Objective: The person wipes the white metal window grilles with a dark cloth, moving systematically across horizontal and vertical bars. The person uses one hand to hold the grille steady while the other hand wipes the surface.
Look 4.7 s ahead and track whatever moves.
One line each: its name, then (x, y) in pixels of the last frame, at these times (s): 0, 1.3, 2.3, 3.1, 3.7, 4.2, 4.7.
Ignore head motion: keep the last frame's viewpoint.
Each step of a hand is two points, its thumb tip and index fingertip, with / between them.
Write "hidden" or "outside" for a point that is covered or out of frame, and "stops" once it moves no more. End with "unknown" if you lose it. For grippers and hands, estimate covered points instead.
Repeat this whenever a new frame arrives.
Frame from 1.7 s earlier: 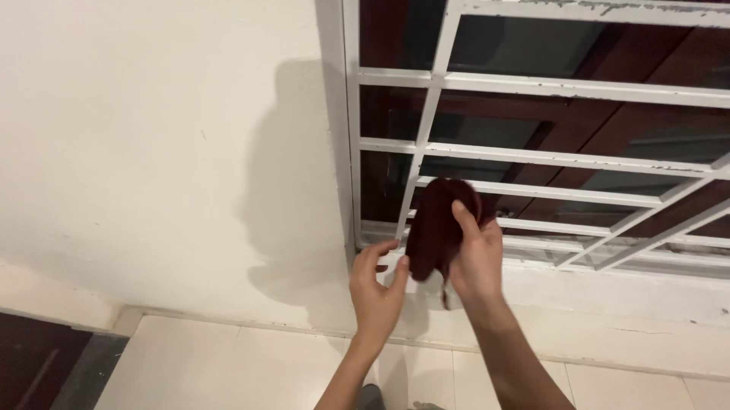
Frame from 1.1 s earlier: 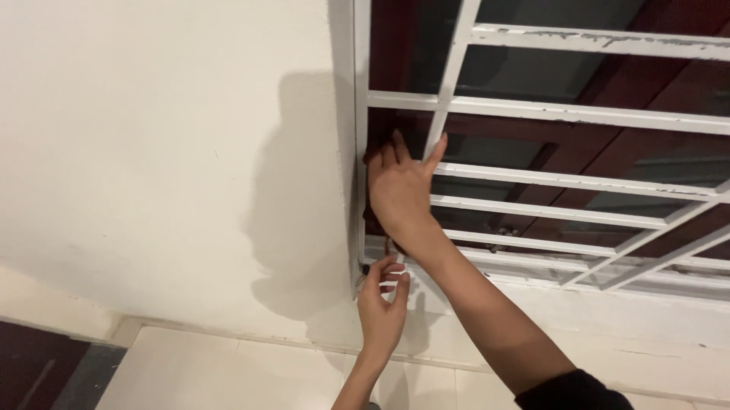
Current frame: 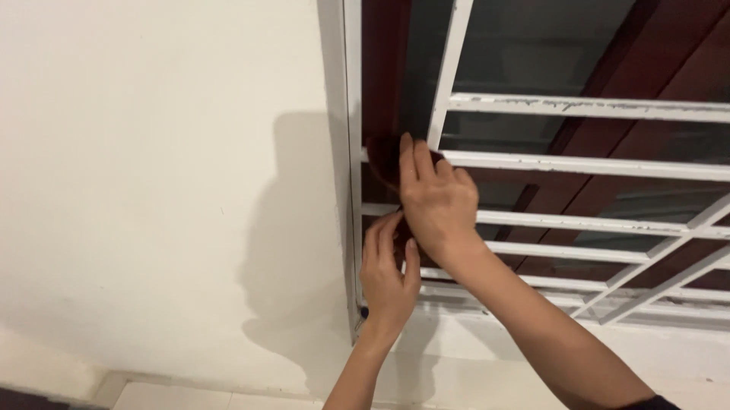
dark maroon cloth: (394, 177) (386, 230) (480, 75) outside outside (385, 130) outside
left hand: (408, 238)/(402, 213) (390, 259)/(389, 242) (409, 191)/(410, 167) (414, 188)/(405, 168) (402, 216)/(402, 199) (403, 236)/(405, 226) (406, 237)/(407, 222)
right hand: (423, 164)/(405, 139) (384, 167)/(370, 135) (411, 77)/(404, 23) unknown

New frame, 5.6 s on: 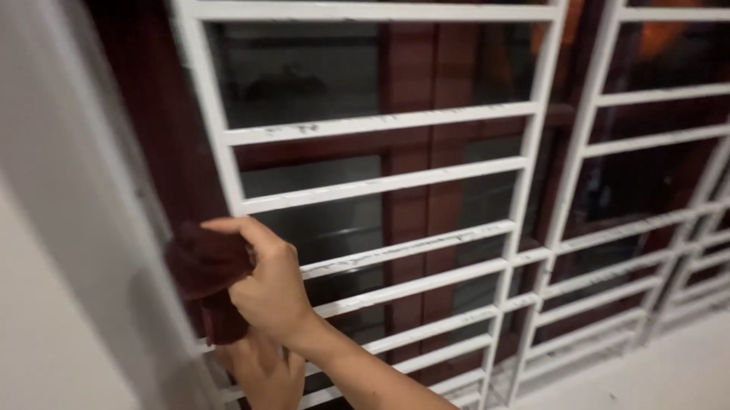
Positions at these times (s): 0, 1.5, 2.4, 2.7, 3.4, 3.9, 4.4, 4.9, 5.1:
dark maroon cloth: (212, 271) (571, 192) (573, 210) (601, 265) (571, 272) (532, 294) (546, 340) (542, 314) (547, 328)
left hand: (289, 332)/(261, 302) (500, 212)/(483, 221) (500, 215)/(483, 230) (502, 215)/(486, 231) (497, 219)/(487, 239) stops
right hand: (221, 265)/(204, 230) (577, 162)/(612, 142) (556, 185)/(585, 168) (581, 261)/(609, 230) (564, 263)/(559, 249) (528, 293)/(527, 272) (543, 350)/(566, 317) (549, 314)/(535, 291) (546, 333)/(545, 309)

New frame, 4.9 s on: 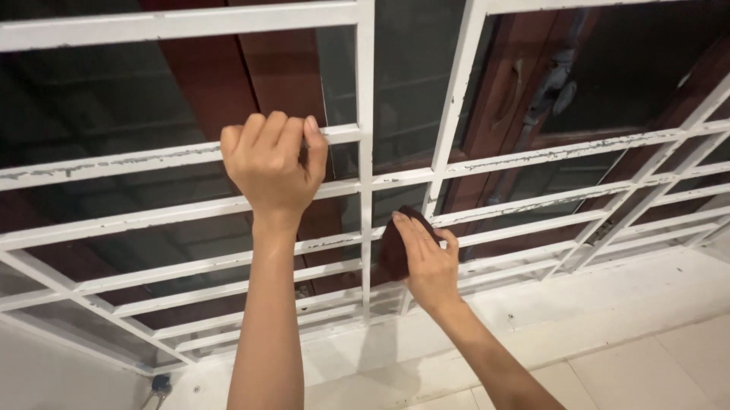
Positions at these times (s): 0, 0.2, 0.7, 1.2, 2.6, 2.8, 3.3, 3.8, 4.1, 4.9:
dark maroon cloth: (400, 243) (405, 258) (441, 292) (430, 257) (440, 249) (441, 249) (440, 258) (569, 226) (579, 231) (453, 244)
left hand: (310, 120)/(305, 145) (311, 119)/(303, 145) (307, 118)/(302, 141) (307, 117)/(296, 144) (299, 109)/(296, 153) (300, 110)/(296, 151) (299, 115)/(296, 151) (286, 118)/(297, 143) (283, 117)/(295, 137) (280, 106)/(283, 156)
right hand: (414, 242)/(395, 216) (408, 262)/(405, 238) (438, 294)/(465, 270) (450, 270)/(439, 240) (448, 256)/(429, 243) (429, 255)/(428, 254) (455, 264)/(433, 245) (591, 232)/(574, 212) (577, 211)/(562, 205) (429, 248)/(424, 239)

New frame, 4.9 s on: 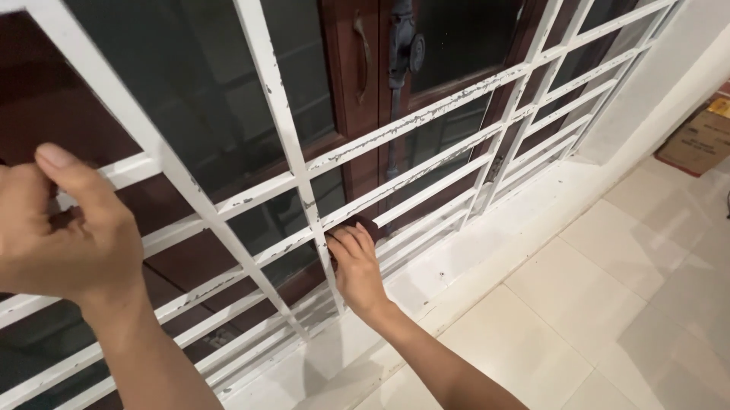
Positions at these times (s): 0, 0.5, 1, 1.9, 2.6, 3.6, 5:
dark maroon cloth: (356, 235) (401, 304) (358, 276) (345, 279) (425, 231) (452, 200) (354, 272)
left hand: (29, 149)/(73, 215) (31, 149)/(68, 209) (40, 161)/(72, 198) (42, 161)/(79, 199) (51, 160)/(73, 189) (42, 156)/(73, 198) (43, 157)/(63, 206)
right hand: (333, 247)/(325, 240) (417, 293)/(409, 266) (368, 268)/(349, 256) (359, 289)/(335, 269) (429, 248)/(416, 217) (456, 203)/(452, 188) (359, 261)/(352, 252)

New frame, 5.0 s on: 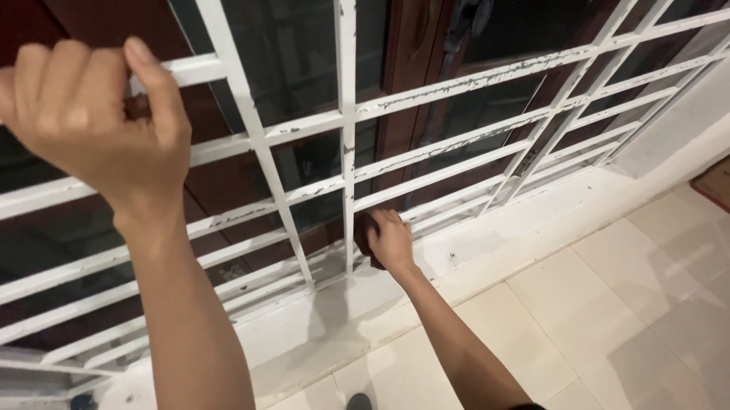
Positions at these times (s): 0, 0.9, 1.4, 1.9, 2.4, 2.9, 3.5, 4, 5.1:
dark maroon cloth: (370, 235) (485, 186) (477, 219) (462, 217) (354, 268) (468, 218) (358, 261) (366, 270) (484, 222)
left hand: (122, 40)/(129, 97) (421, 133)/(421, 117) (425, 98)/(407, 88) (433, 93)/(406, 90) (435, 98)/(410, 90) (425, 98)/(409, 84) (432, 98)/(414, 91) (432, 100)/(411, 87) (433, 97)/(405, 90)
right hand: (377, 226)/(371, 215) (497, 196)/(495, 170) (488, 227)/(482, 203) (474, 205)/(472, 201) (366, 258)/(356, 249) (477, 210)/(471, 198) (358, 250)/(358, 248) (358, 248)/(363, 262) (504, 218)/(494, 196)

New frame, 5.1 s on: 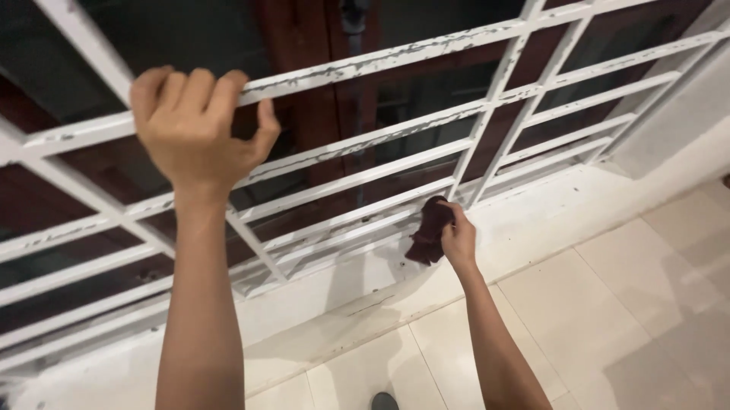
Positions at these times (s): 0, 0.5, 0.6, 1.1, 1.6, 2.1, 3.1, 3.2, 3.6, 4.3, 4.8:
dark maroon cloth: (430, 231) (454, 194) (446, 221) (476, 160) (443, 219) (451, 202) (443, 221) (442, 222) (435, 227) (435, 229) (439, 242)
right hand: (453, 228)/(442, 202) (465, 179)/(457, 182) (455, 203)/(446, 211) (492, 140)/(477, 144) (447, 206)/(440, 216) (449, 187)/(461, 190) (447, 217)/(456, 204) (438, 209)/(449, 221) (430, 217)/(447, 213) (433, 218)/(447, 214) (441, 225)/(446, 224)

